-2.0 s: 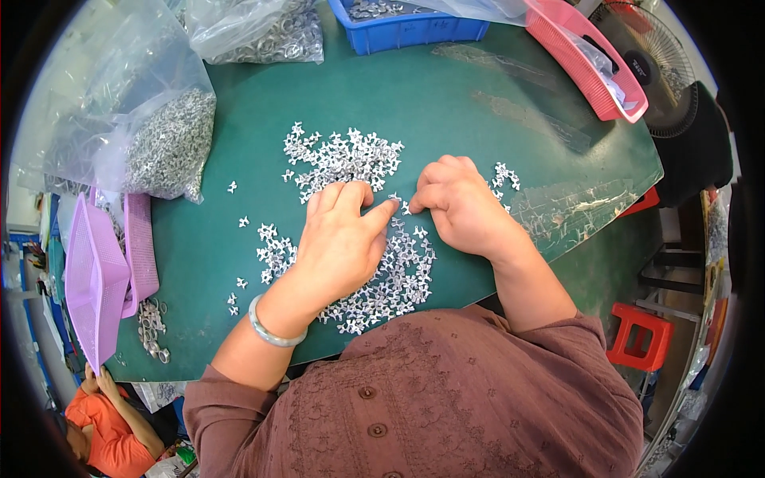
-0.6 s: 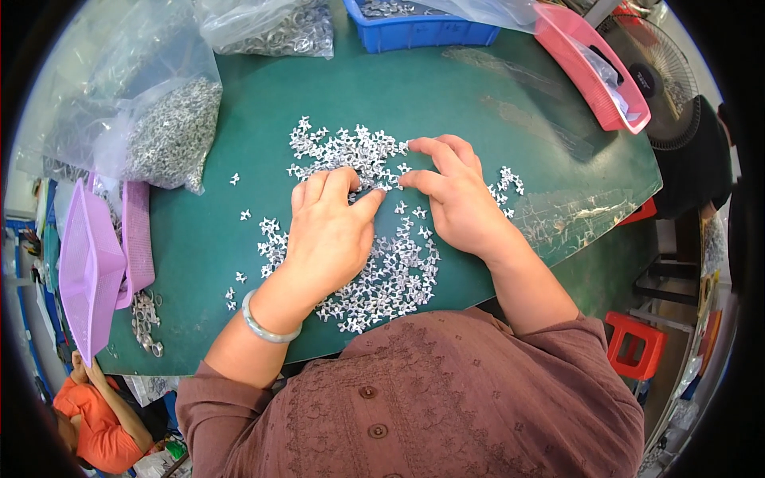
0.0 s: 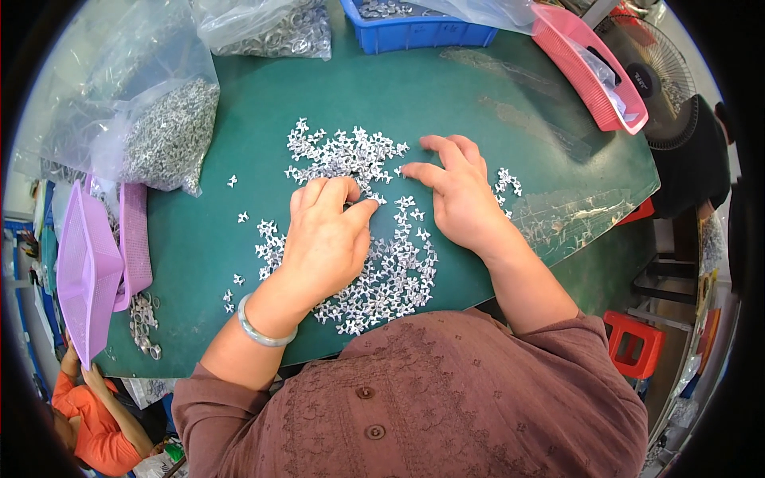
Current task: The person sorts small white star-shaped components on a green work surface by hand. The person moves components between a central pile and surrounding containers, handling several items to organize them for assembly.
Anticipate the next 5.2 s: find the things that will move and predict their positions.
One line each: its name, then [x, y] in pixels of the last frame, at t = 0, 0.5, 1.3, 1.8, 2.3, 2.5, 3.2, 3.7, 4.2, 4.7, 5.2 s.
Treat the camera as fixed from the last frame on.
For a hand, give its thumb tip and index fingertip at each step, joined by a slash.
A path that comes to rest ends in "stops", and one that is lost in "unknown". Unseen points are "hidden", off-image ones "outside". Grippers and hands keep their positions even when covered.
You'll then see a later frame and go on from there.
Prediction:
right hand: [444, 185]/[414, 173] [424, 192]/[394, 176] [425, 186]/[400, 173] [436, 184]/[417, 179] [439, 186]/[415, 178] [431, 188]/[403, 176] [432, 188]/[405, 174] [410, 195]/[395, 182] [421, 195]/[392, 181] [408, 206]/[390, 199] [395, 212]/[383, 204]

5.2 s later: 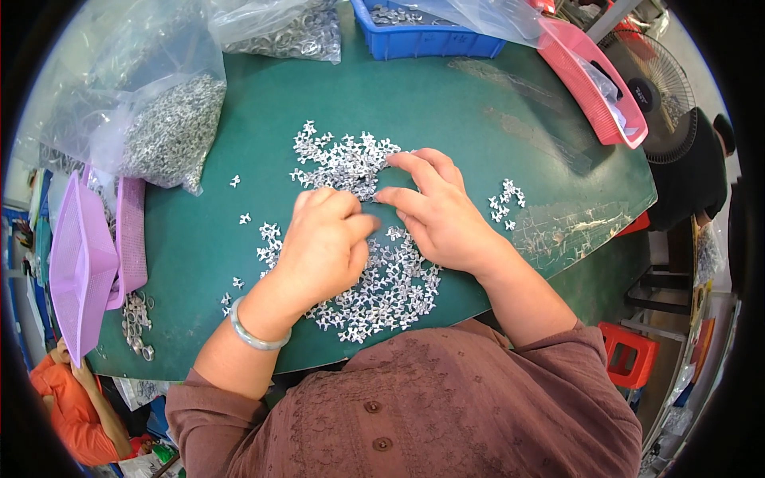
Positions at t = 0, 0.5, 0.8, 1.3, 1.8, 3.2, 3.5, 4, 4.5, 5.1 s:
left hand: [352, 231]/[372, 220] [328, 213]/[339, 197] [336, 216]/[344, 206] [347, 225]/[369, 209] [346, 226]/[365, 213] [349, 229]/[370, 214] [349, 228]/[369, 214] [347, 227]/[363, 213] [329, 213]/[344, 200] [330, 216]/[343, 207]
right hand: [399, 219]/[387, 211] [415, 208]/[383, 192] [417, 199]/[383, 184] [402, 194]/[387, 192] [406, 193]/[391, 190] [385, 198]/[382, 193] [392, 189]/[390, 185] [412, 191]/[390, 183] [402, 197]/[374, 192] [404, 188]/[368, 184]

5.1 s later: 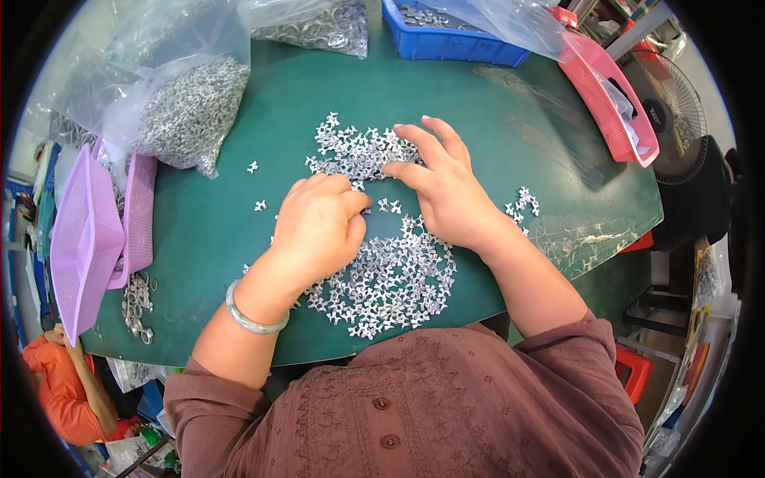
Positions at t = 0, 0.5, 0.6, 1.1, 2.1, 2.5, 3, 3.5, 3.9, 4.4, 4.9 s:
left hand: [348, 210]/[362, 202] [350, 206]/[367, 192] [350, 206]/[368, 189] [348, 207]/[368, 188] [348, 218]/[382, 199] [346, 210]/[377, 186] [339, 210]/[370, 200] [328, 224]/[361, 210] [325, 222]/[357, 211] [317, 212]/[343, 193] [316, 211]/[343, 190]
right hand: [423, 188]/[387, 180] [422, 189]/[398, 184] [424, 186]/[400, 181] [427, 192]/[399, 190] [429, 187]/[406, 180] [427, 197]/[403, 193] [429, 208]/[397, 208] [417, 209]/[381, 206] [409, 189]/[369, 184] [400, 195]/[368, 187] [407, 188]/[383, 185]

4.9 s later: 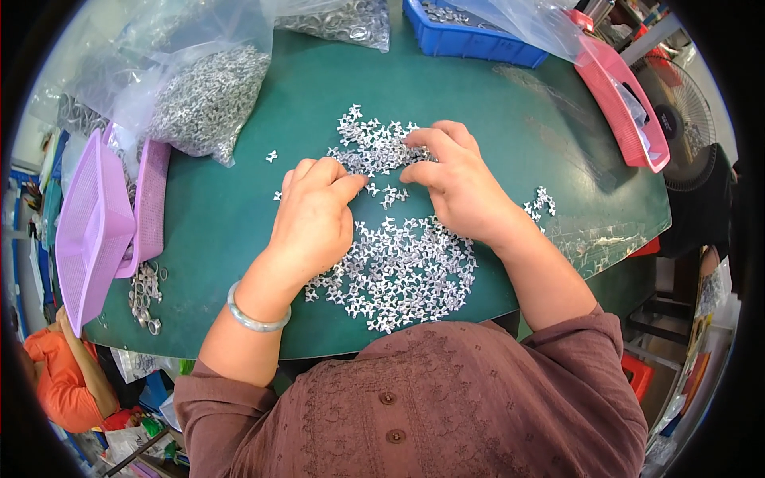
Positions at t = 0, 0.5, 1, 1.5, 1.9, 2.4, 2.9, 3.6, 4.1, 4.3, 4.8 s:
left hand: [335, 202]/[364, 182] [321, 197]/[350, 188] [318, 201]/[347, 196] [338, 205]/[372, 191] [345, 214]/[379, 205] [343, 204]/[377, 185] [345, 211]/[383, 195] [348, 215]/[381, 209] unknown
right hand: [427, 183]/[403, 179] [422, 201]/[395, 198] [422, 180]/[396, 175] [425, 171]/[402, 162] [425, 178]/[410, 174] [422, 185]/[401, 180] [440, 181]/[419, 182] [428, 177]/[410, 170] [432, 180]/[415, 179] [433, 183]/[416, 182] [422, 192]/[417, 191]

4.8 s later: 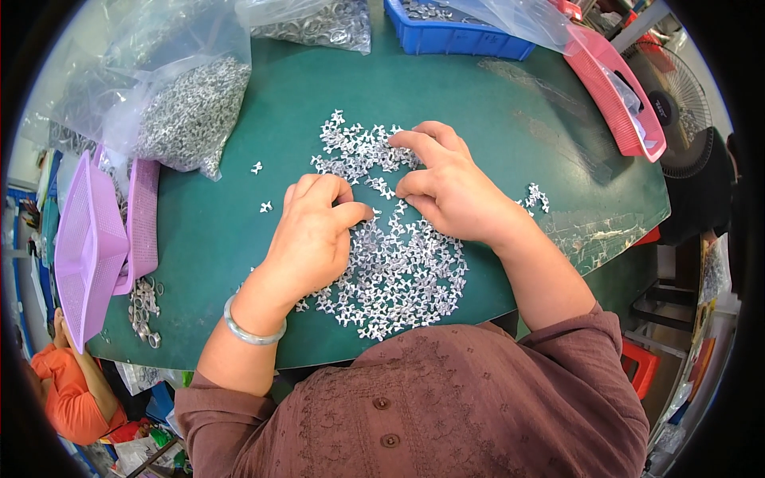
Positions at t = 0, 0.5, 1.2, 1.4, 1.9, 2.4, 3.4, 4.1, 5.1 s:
small white star-shaped component: hidden [385, 196] [368, 202] [367, 200] [366, 200] [366, 201] [380, 193] hidden hidden
left hand: [334, 224]/[365, 216] [338, 217]/[360, 209] [355, 197]/[370, 202] [355, 194]/[369, 202] [353, 193]/[368, 205] [352, 196]/[366, 210] [345, 220]/[359, 211] [328, 207]/[343, 197] [325, 205]/[338, 198]
right hand: [410, 196]/[405, 194] [394, 199]/[390, 194] [378, 211]/[368, 198] [379, 207]/[371, 188] [376, 209]/[369, 191] [379, 209]/[368, 193] [395, 192]/[389, 186] [400, 185]/[372, 178] [409, 178]/[380, 169]

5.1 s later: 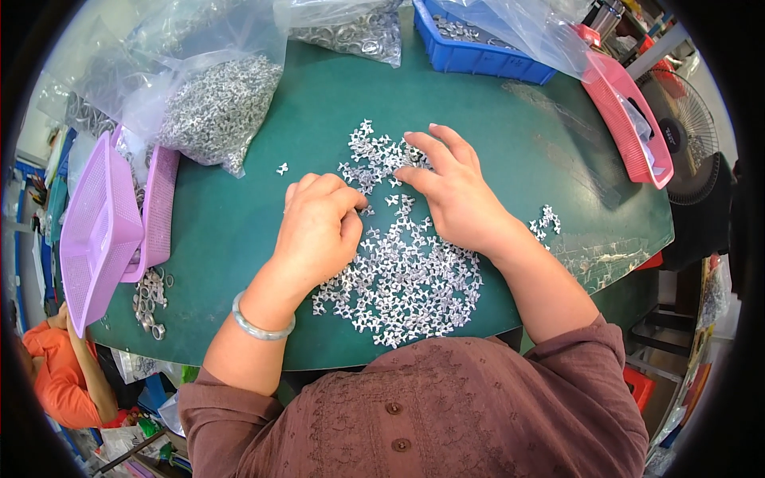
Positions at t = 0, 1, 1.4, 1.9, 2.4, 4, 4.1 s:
left hand: [348, 212]/[361, 206] [354, 226]/[388, 215] [355, 225]/[387, 214] [351, 214]/[382, 199] [353, 219]/[388, 206] [366, 234]/[398, 226] [362, 230]/[394, 221]
right hand: [430, 192]/[403, 181] [438, 192]/[410, 184] [440, 190]/[419, 187] [434, 198]/[402, 191] [434, 198]/[415, 195] [435, 195]/[404, 187] [436, 193]/[406, 187]

